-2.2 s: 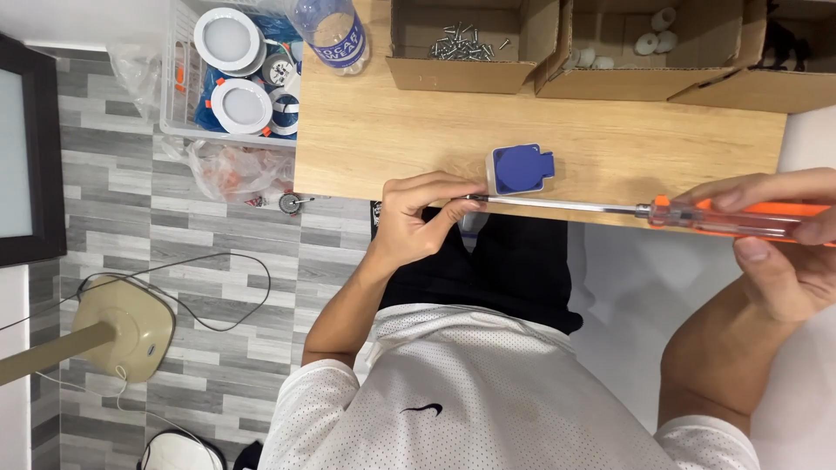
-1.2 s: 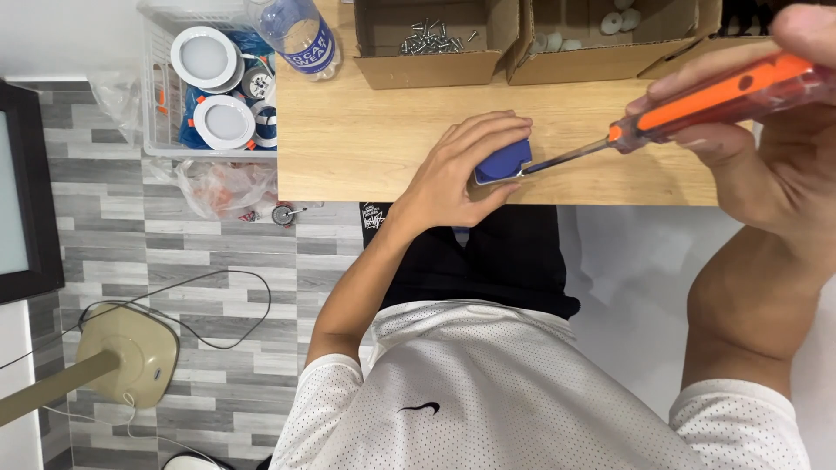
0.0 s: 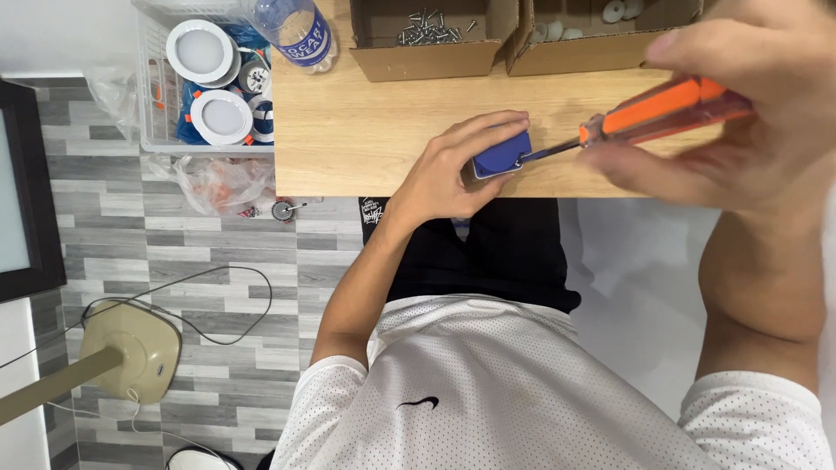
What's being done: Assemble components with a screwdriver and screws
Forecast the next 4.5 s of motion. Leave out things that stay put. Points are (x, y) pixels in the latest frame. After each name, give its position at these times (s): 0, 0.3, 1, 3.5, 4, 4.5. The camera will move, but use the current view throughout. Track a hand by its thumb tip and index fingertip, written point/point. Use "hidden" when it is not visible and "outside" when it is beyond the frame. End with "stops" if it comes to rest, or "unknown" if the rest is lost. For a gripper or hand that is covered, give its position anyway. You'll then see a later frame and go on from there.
orange-handled screwdriver: (627, 123) (634, 130) (608, 128) (599, 69) (600, 74) (602, 79)
blue and white socket: (500, 154) (499, 154) (494, 151) (484, 135) (478, 133) (482, 139)
left hand: (512, 173)/(526, 124) (510, 171)/(524, 122) (507, 171)/(519, 118) (502, 154)/(508, 100) (497, 154)/(501, 99) (495, 157)/(505, 105)
right hand: (582, 158)/(658, 59) (649, 154)/(649, 69) (526, 164)/(642, 71) (597, 82)/(589, 63) unknown

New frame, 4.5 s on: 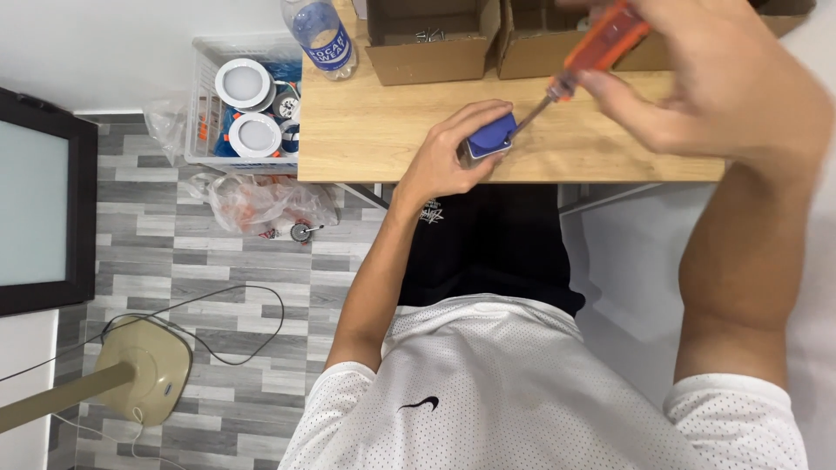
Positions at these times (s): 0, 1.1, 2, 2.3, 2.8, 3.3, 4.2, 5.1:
orange-handled screwdriver: (584, 60) (598, 61) (590, 72) (633, 118) (592, 60) (557, 73) (616, 106) (577, 185)
blue and white socket: (490, 137) (516, 144) (516, 142) (519, 166) (520, 196) (523, 201) (494, 158) (494, 158)
small silver screw: (507, 141) (518, 147) (523, 139) hidden hidden hidden (516, 164) (516, 164)
small silver screw: hidden hidden hidden hidden hidden hidden (447, 97) (435, 179)
left hand: (502, 153)/(509, 106) (518, 163)/(531, 112) (531, 159)/(528, 110) (526, 172)/(530, 130) (522, 205)/(531, 162) (521, 200)/(535, 167) (441, 142)/(429, 112) (435, 180)/(432, 173)
right hand: (578, 67)/(578, 34) (592, 56)/(612, 46) (551, 77)/(618, 5) (622, 128)/(648, 76) (616, 69)/(649, 40) (558, 80)/(581, 89) (675, 113)/(725, 97) (628, 190)/(668, 175)

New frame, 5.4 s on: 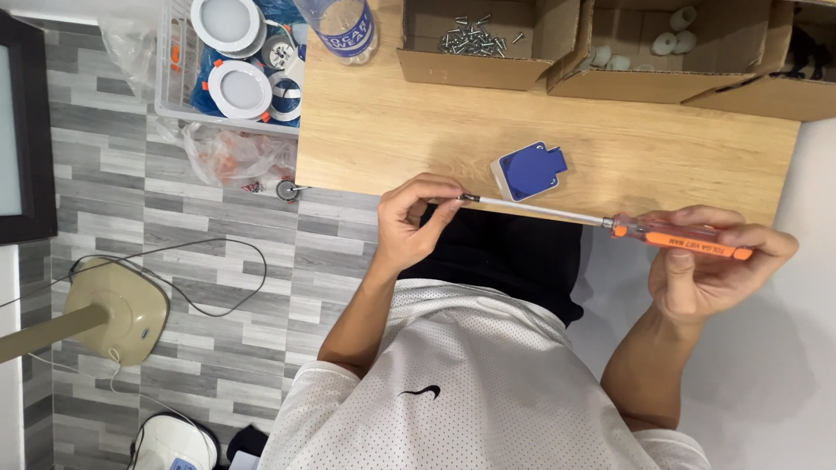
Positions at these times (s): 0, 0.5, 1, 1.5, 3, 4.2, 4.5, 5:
orange-handled screwdriver: (624, 227) (645, 256) (718, 229) (732, 168) (717, 153) (703, 154) (695, 154) (707, 155)
small silver screw: (464, 197) (479, 231) (535, 226) (570, 179) (587, 175) (581, 174) (575, 175) (589, 175)
left hand: (460, 202)/(459, 196) (477, 234)/(479, 232) (487, 199)/(554, 177) (541, 193)/(557, 148) (554, 190)/(551, 144) stops
right hand: (676, 248)/(732, 239) (704, 279)/(737, 280) outside/(798, 194) (803, 170)/(793, 129) (729, 173)/(798, 48) (672, 184)/(763, 75) (630, 160)/(739, 96) (681, 177)/(760, 70)

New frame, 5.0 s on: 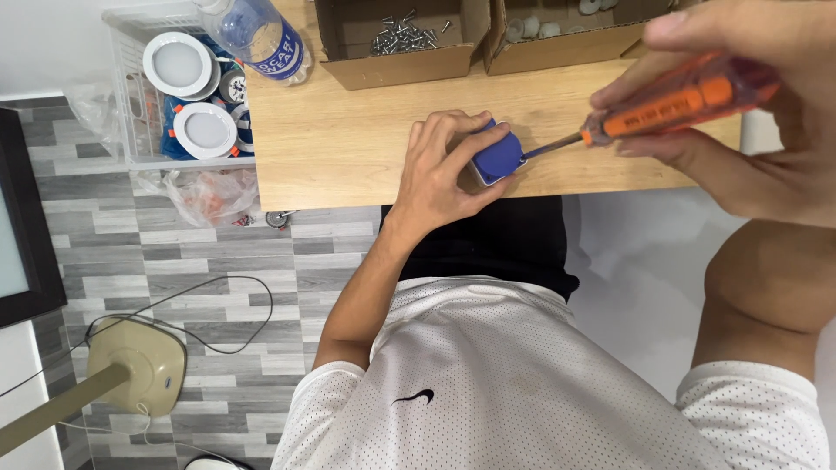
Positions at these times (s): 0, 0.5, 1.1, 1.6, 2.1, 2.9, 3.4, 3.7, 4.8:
orange-handled screwdriver: (630, 119) (629, 117) (626, 115) (628, 128) (632, 125) (627, 122) (620, 120) (625, 136) (622, 159)
blue and white socket: (496, 155) (497, 154) (498, 156) (496, 158) (495, 158) (493, 157) (496, 161) (495, 162) (501, 176)
left hand: (518, 176)/(503, 128) (517, 176)/(502, 128) (518, 177)/(502, 130) (516, 179)/(502, 131) (517, 176)/(503, 131) (515, 176)/(501, 132) (517, 182)/(502, 133) (517, 181)/(503, 134) (520, 188)/(492, 152)
right hand: (614, 145)/(655, 26) (539, 117)/(683, 33) (601, 144)/(666, 41) (547, 181)/(673, 94) (615, 163)/(653, 45) (611, 149)/(622, 58) (538, 173)/(662, 108) (648, 136)/(592, 72) (639, 138)/(617, 130)

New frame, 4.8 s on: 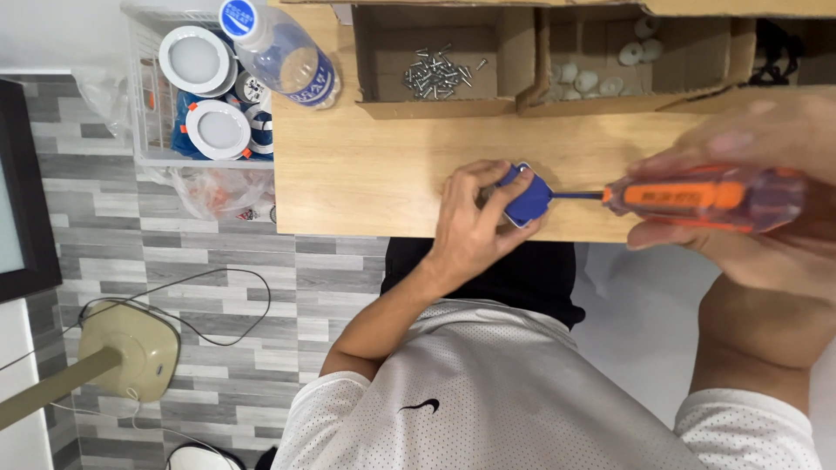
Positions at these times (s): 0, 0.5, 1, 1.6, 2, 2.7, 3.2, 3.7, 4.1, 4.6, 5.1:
orange-handled screwdriver: (660, 198) (642, 153) (622, 100) (689, 112) (683, 173) (632, 201) (499, 230) (419, 229) (408, 139) (454, 139) (468, 89)
blue and white socket: (525, 197) (538, 220) (544, 222) (503, 129) (503, 129) (503, 129) (503, 129) (503, 129) (504, 139) (504, 141) (500, 133)
small silver screw: (522, 168) (510, 174) (514, 162) (496, 133) (496, 133) (496, 133) (496, 133) hidden hidden hidden hidden
small silver screw: hidden hidden hidden (534, 134) (534, 134) (534, 134) (534, 134) (528, 149) (524, 160) (518, 163) (518, 157)
small silver screw: (482, 64) (482, 64) (482, 64) (493, 75) (461, 134) (451, 187) (449, 220) (448, 257) (476, 159) hidden hidden
left hand: (546, 212)/(524, 176) (552, 235)/(536, 197) (553, 230)/(547, 196) (506, 226)/(481, 179) (464, 158)/(449, 122) (453, 194)/(450, 184) (491, 257)/(491, 197) (444, 255)/(410, 188) (456, 180)/(353, 80) (494, 176)/(471, 100) (522, 130)/(497, 22)

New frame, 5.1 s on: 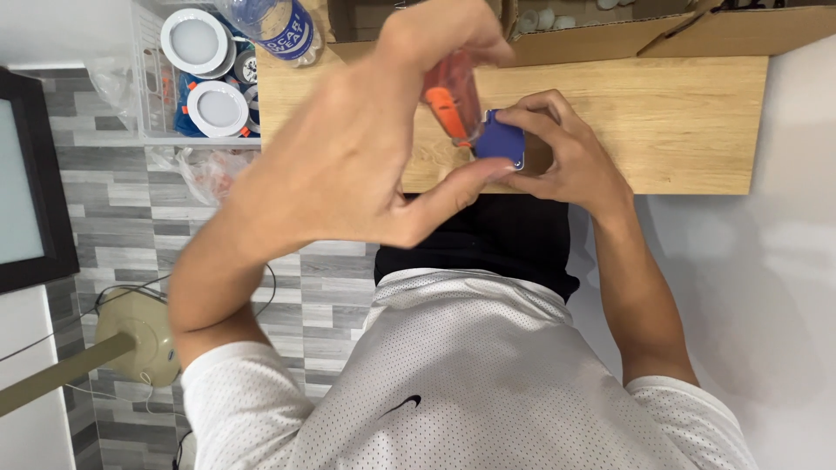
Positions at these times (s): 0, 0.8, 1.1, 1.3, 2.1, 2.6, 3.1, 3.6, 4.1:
orange-handled screwdriver: (455, 111) (464, 137) (467, 145) hidden hidden hidden (491, 143) (496, 154) hidden
blue and white socket: (500, 141) (494, 144) (491, 146) (491, 153) (487, 145) (488, 139) (484, 122) (480, 125) (483, 133)
small silver screw: (519, 164) (512, 162) (510, 161) (507, 159) (502, 152) (504, 144) stops
small silver screw: hidden hidden (476, 164) (474, 164) (472, 161) (482, 169) (493, 171) (501, 179) (482, 177)
right hand: (492, 175)/(497, 115) (492, 175)/(492, 114) (486, 179)/(491, 114) (485, 174)/(489, 110) (481, 170)/(492, 125) (479, 161)/(493, 82) (481, 162)/(485, 90) (477, 163)/(483, 95) (477, 163)/(482, 98)

